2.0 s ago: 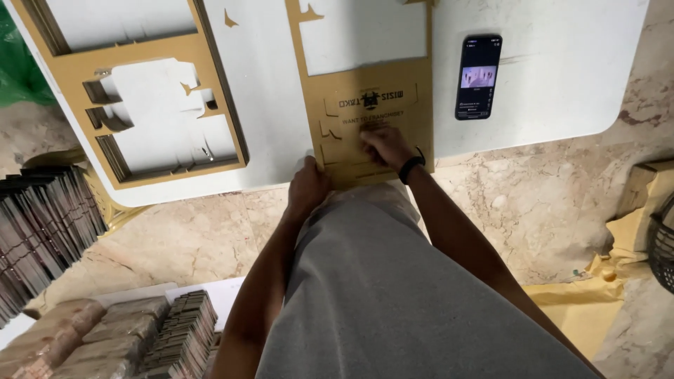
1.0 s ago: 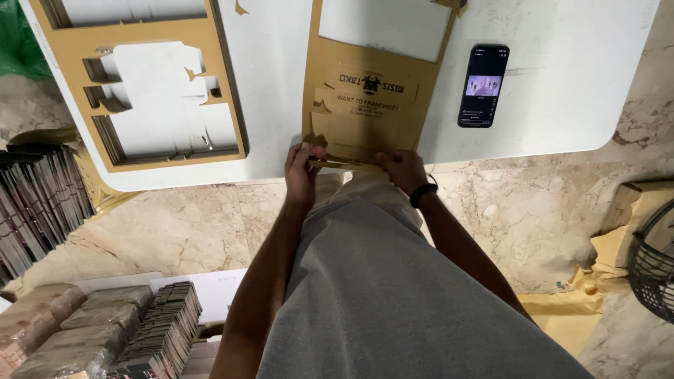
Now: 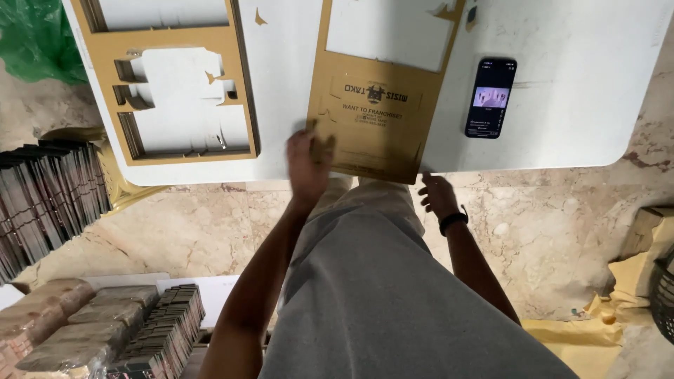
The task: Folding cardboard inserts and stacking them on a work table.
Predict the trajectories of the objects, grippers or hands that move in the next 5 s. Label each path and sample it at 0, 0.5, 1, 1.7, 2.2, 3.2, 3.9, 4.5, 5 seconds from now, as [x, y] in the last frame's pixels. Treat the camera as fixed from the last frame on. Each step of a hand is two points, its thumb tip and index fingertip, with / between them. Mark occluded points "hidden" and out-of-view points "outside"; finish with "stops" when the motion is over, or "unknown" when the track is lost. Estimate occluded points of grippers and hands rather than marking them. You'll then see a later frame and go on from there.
brown die-cut cardboard frame: [381, 66] [379, 73] [378, 78] [380, 78] [369, 79] [378, 75] [371, 71] [378, 81] [376, 78]
printed brown cardboard insert: [371, 123] [365, 133] [365, 137] [365, 137] [355, 135] [359, 130] [351, 126] [357, 133] [357, 133]
left hand: [331, 150]/[315, 133] [391, 171]/[403, 132] [394, 170]/[405, 133] [399, 152]/[404, 126] [407, 110]/[376, 69] [405, 121]/[391, 66] [396, 111]/[393, 71] [367, 113]/[392, 69] [395, 116]/[382, 68]
right hand: [422, 171]/[422, 180] [418, 181]/[412, 192] [415, 150]/[427, 148] [424, 131]/[430, 127] [421, 132]/[418, 121] [408, 144]/[415, 146] [396, 145]/[403, 155] [409, 144]/[404, 151] [415, 121]/[422, 126]

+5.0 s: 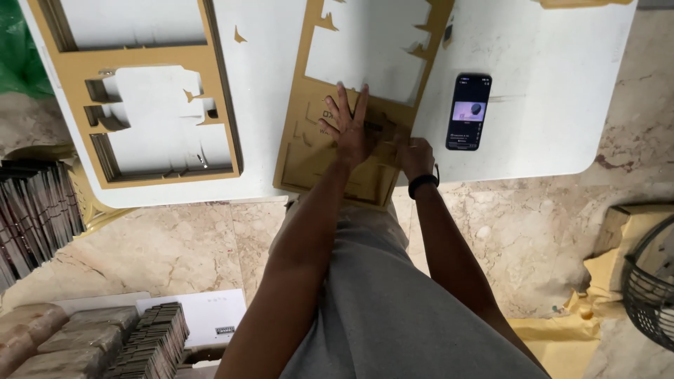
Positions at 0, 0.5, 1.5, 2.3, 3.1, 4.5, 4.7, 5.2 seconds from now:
brown die-cut cardboard frame: [360, 96] [362, 97] [376, 84] [382, 98] [248, 355] [20, 98] [42, 63] [148, 61]
left hand: [380, 133]/[365, 87] [372, 130]/[367, 86] [322, 85]/[319, 56] [329, 153]/[306, 105] outside outside outside [90, 83]/[74, 49]
right hand: [399, 138]/[406, 142] [397, 136]/[395, 141] [436, 117]/[413, 130] [470, 113]/[444, 130] [282, 289]/[257, 266] [155, 118]/[141, 50] [159, 88]/[151, 23] [212, 82]/[216, 52]

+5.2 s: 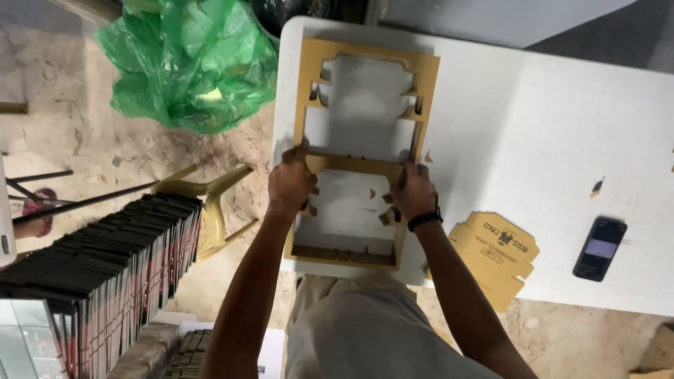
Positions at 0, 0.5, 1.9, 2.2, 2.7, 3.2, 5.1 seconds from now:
brown die-cut cardboard frame: [356, 165] [342, 160] stops
printed brown cardboard insert: [493, 256] [493, 256] [456, 363] [505, 346] [647, 345] outside hidden
left hand: [312, 177]/[308, 151] [323, 201]/[297, 157] [424, 370]/[412, 349] [488, 364]/[465, 338] outside/[641, 321] outside outside
right hand: [394, 186]/[403, 163] [439, 215]/[460, 196] outside/[500, 368] outside/[570, 372] outside outside unknown

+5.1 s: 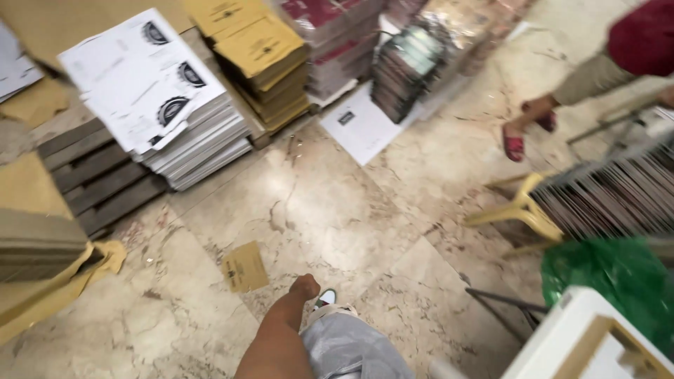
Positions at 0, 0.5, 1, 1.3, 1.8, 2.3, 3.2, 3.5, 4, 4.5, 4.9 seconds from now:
left hand: [314, 286]/[311, 290] [272, 259]/[277, 264] [277, 256]/[275, 270] [244, 171]/[247, 175] [201, 116]/[202, 106] [215, 24]/[199, 34] outside outside outside outside outside

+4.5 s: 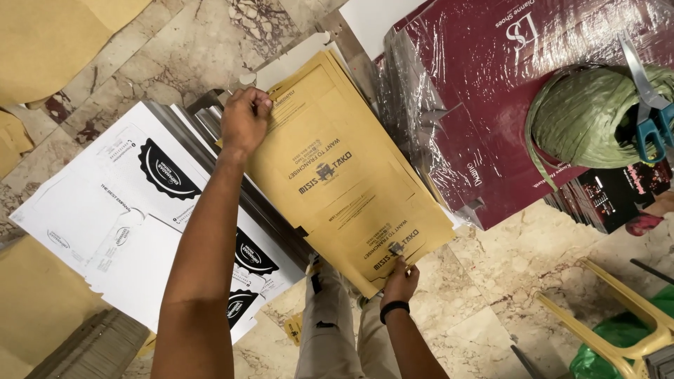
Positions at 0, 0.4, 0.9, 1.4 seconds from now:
left hand: [267, 102]/[268, 106] [273, 112]/[271, 104] [285, 121]/[265, 100] [288, 113]/[269, 101]
right hand: [403, 259]/[400, 269] [396, 258]/[406, 264] [388, 238]/[403, 252] [389, 240]/[406, 254]

